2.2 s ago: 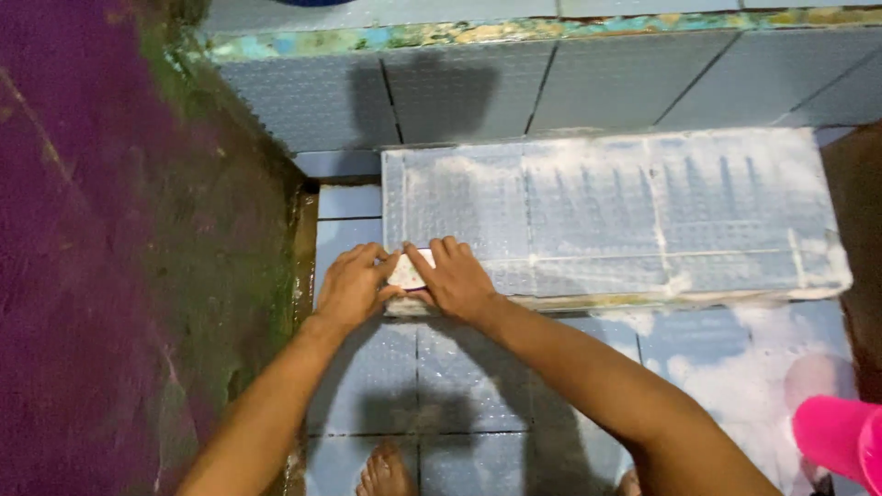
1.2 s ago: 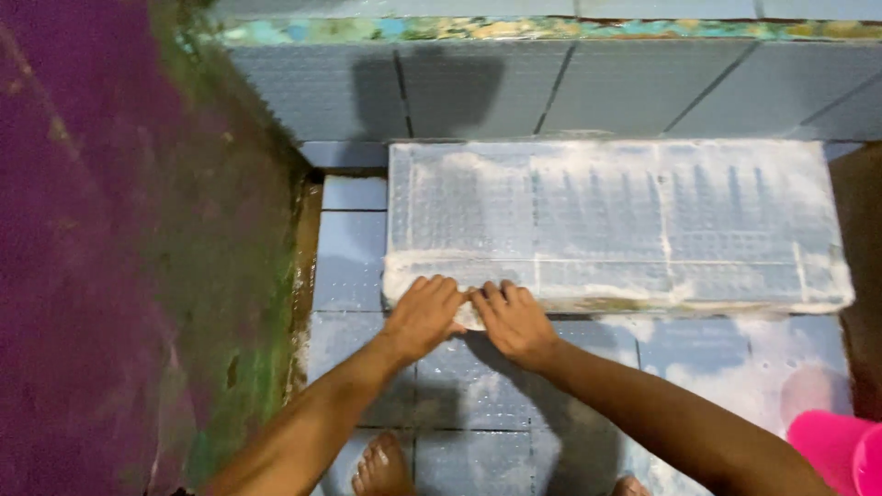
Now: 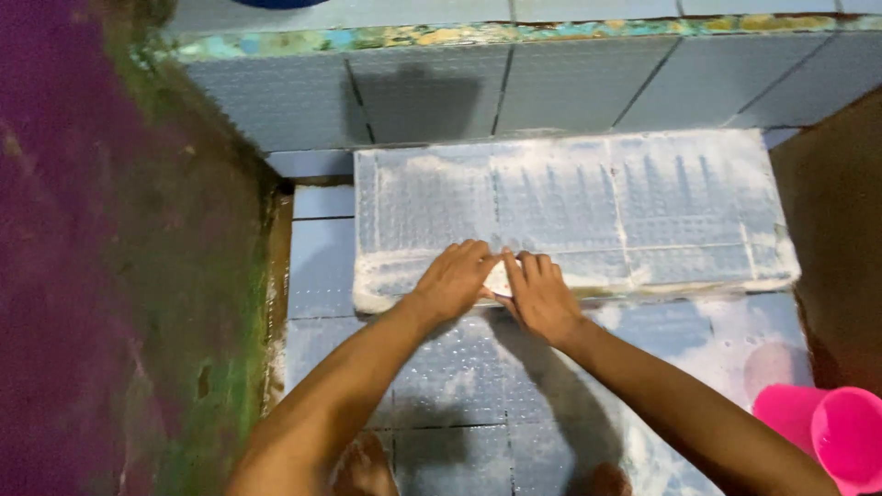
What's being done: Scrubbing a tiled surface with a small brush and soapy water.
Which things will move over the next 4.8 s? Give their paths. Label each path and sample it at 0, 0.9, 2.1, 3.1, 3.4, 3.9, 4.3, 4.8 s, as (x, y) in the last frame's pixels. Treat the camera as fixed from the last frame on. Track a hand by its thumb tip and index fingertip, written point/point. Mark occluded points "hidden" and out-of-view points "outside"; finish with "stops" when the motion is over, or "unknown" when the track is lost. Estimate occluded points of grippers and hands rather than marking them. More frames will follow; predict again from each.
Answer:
small white and purple scrub brush: (499, 278) (392, 207) (491, 152) (557, 153) (544, 158) (386, 169) (521, 157) (359, 173)
left hand: (493, 296)/(498, 260) (388, 227)/(385, 200) (378, 202)/(380, 200) (350, 215)/(356, 211) (344, 217)/(349, 215) (321, 225)/(328, 222) (340, 223)/(347, 222) (306, 230)/(313, 228)
right hand: (501, 300)/(505, 252) (385, 228)/(399, 194) (474, 167)/(488, 144) (538, 156)/(558, 160) (522, 170)/(554, 149) (375, 191)/(382, 158) (499, 170)/(526, 146) (347, 194)/(356, 160)

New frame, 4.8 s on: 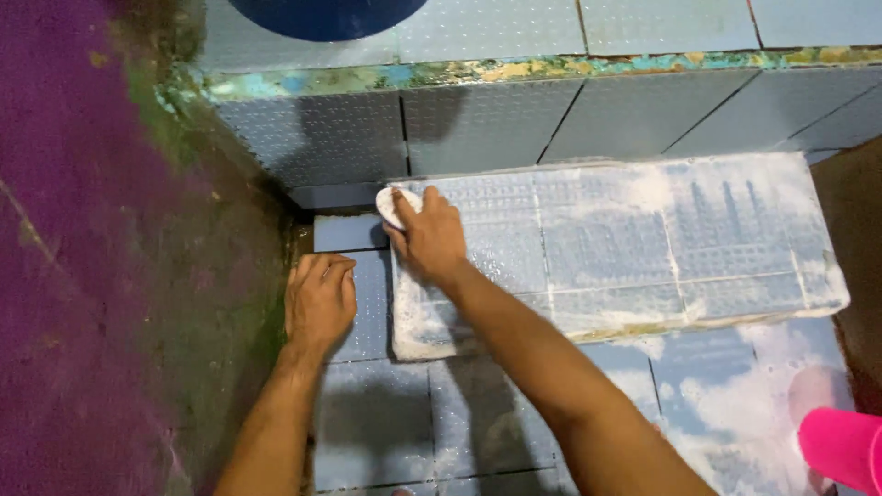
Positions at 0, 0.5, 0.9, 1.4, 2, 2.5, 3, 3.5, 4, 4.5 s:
small white and purple scrub brush: (398, 207) (467, 199) (407, 272) (409, 273) (528, 193) (513, 187) (506, 202) (638, 183) (569, 178) (615, 162)
left hand: (346, 274)/(353, 270) (347, 272)/(356, 269) (315, 281)/(324, 274) (333, 280)/(341, 274) (347, 286)/(356, 281) (349, 281)/(359, 276) (370, 267)/(379, 264) (444, 232)/(453, 232) (505, 248)/(513, 247) (524, 248)/(537, 245)
right hand: (387, 230)/(394, 193) (447, 216)/(466, 186) (405, 297)/(392, 267) (408, 297)/(397, 264) (508, 214)/(532, 184) (495, 206)/(516, 174) (486, 222)/(507, 190) (611, 202)/(637, 174) (562, 198)/(558, 164) (620, 182)/(626, 165)

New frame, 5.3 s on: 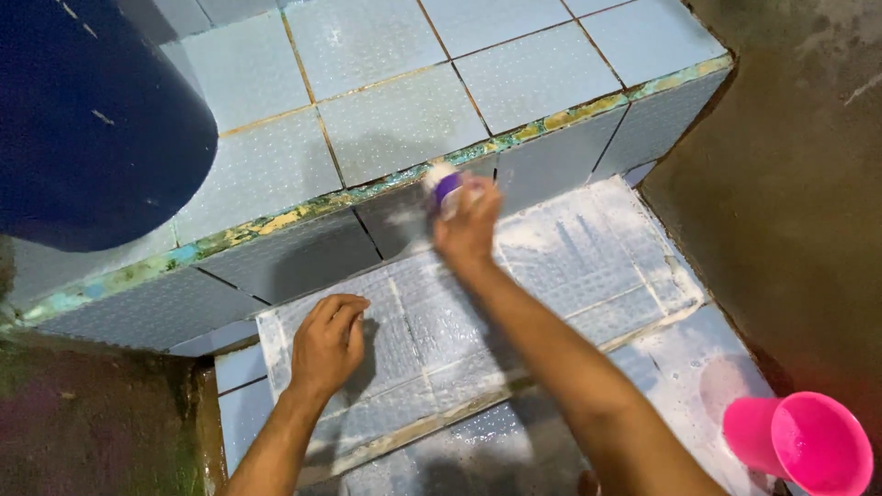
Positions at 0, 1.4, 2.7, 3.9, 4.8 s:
small white and purple scrub brush: (448, 190) (485, 220) (413, 245) (546, 168) (508, 207)
left hand: (354, 316)/(366, 312) (352, 316)/(362, 311) (345, 327)/(355, 324) (365, 322)/(375, 312) (382, 320)/(393, 311)
right hand: (455, 194)/(477, 167) (467, 229)/(502, 211) (409, 256)/(421, 235) (523, 169)/(577, 161) (492, 205)/(532, 203)

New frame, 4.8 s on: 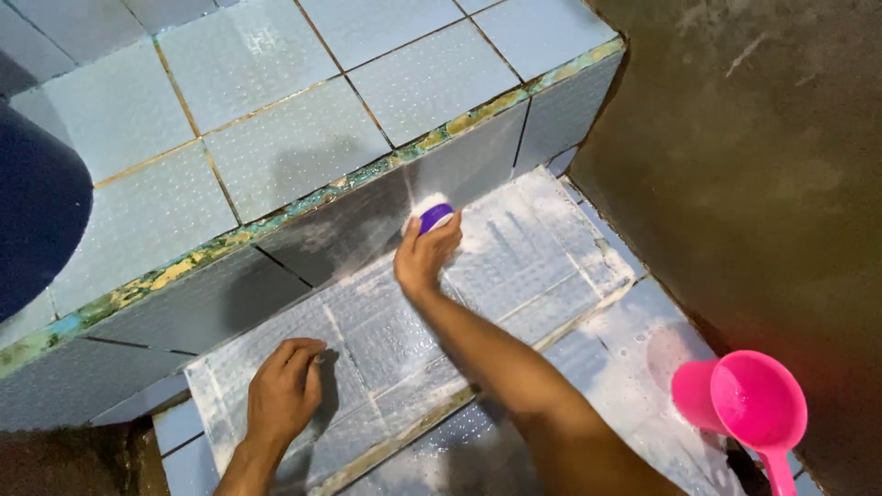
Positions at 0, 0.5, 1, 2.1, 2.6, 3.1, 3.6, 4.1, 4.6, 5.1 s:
small white and purple scrub brush: (434, 218) (491, 186) (514, 179) (277, 251) (303, 299) (365, 273) (346, 284) (423, 226) (378, 161) (341, 201)
left hand: (313, 359)/(324, 348) (315, 360)/(327, 350) (331, 353)/(344, 340) (218, 409)/(228, 403) (203, 426)/(216, 420) (235, 406)/(246, 398) (253, 391)/(263, 383) (263, 379)/(272, 373) (272, 374)/(281, 366) (277, 375)/(287, 367)
right hand: (417, 218)/(458, 210) (476, 186)/(516, 183) (495, 185)/(530, 174) (282, 269)/(255, 272) (306, 321)/(276, 320) (363, 299)/(348, 292) (350, 302)/(331, 297) (419, 250)/(404, 231) (366, 190)/(360, 155) (341, 231)/(318, 192)

